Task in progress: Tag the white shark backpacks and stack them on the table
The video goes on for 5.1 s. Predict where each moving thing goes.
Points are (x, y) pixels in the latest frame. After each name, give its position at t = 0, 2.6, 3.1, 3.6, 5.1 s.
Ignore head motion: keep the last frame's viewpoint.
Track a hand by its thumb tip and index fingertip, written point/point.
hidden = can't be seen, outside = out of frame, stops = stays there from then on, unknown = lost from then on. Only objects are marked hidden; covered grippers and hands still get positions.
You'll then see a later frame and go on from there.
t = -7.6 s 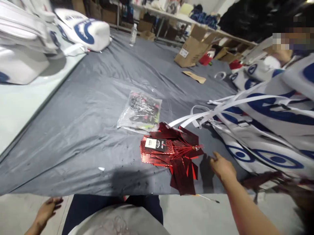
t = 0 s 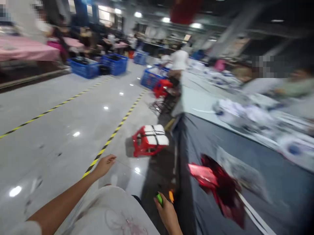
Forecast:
green pen-shaped tool: (159, 199) hidden (202, 157) (206, 149) (218, 130)
white shark backpack: (258, 119) (258, 119) (258, 119) (258, 119) (206, 141)
white shark backpack: (231, 113) hidden hidden (201, 112) (196, 110)

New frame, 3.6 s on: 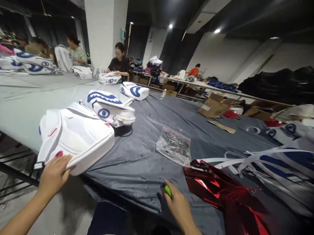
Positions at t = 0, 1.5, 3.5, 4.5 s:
green pen-shaped tool: (167, 190) outside (161, 199) (192, 200)
white shark backpack: (111, 108) outside (167, 184) (159, 171)
white shark backpack: (76, 138) (65, 135) stops
left hand: (72, 166)/(74, 157) (131, 175)/(132, 175) (156, 181)/(158, 182) (166, 185)/(163, 182)
right hand: (166, 190)/(164, 180) outside/(210, 228) (159, 189)/(156, 183) (178, 188)/(174, 191)

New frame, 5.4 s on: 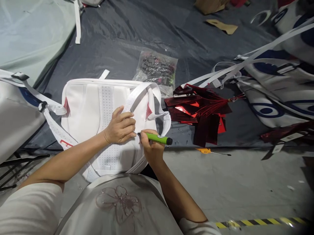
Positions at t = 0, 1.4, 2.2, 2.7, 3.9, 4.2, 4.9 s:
green pen-shaped tool: (157, 138) outside (176, 45) (187, 56) (162, 143) (155, 140) (156, 136)
white shark backpack: (109, 127) (105, 129) (106, 116) (112, 118) (110, 135) (109, 132) (108, 131)
bunch of shiny red tags: (199, 112) (165, 37) (120, 67) stops
left hand: (136, 136)/(134, 131) (138, 130)/(135, 129) (141, 127)/(139, 127) (138, 127)/(139, 128) (134, 130)/(133, 130) stops
right hand: (144, 133)/(142, 135) outside (166, 49)/(173, 44) (183, 63)/(188, 56) (147, 133)/(147, 137) (142, 131)/(143, 135) (143, 129)/(143, 134)

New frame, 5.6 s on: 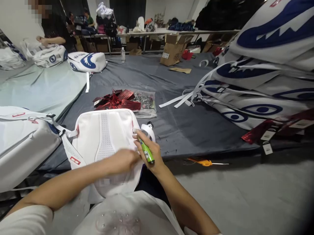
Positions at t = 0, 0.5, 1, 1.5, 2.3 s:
green pen-shaped tool: (146, 151) (134, 162) (144, 197) (142, 185) (136, 165)
white shark backpack: (109, 151) (107, 155) (122, 148) (127, 159) (128, 168)
left hand: (137, 162)/(138, 166) (125, 143)/(125, 137) unknown
right hand: (139, 143)/(137, 132) (133, 157)/(130, 155) (142, 183)/(136, 180) (132, 170)/(128, 166) (130, 156)/(126, 154)

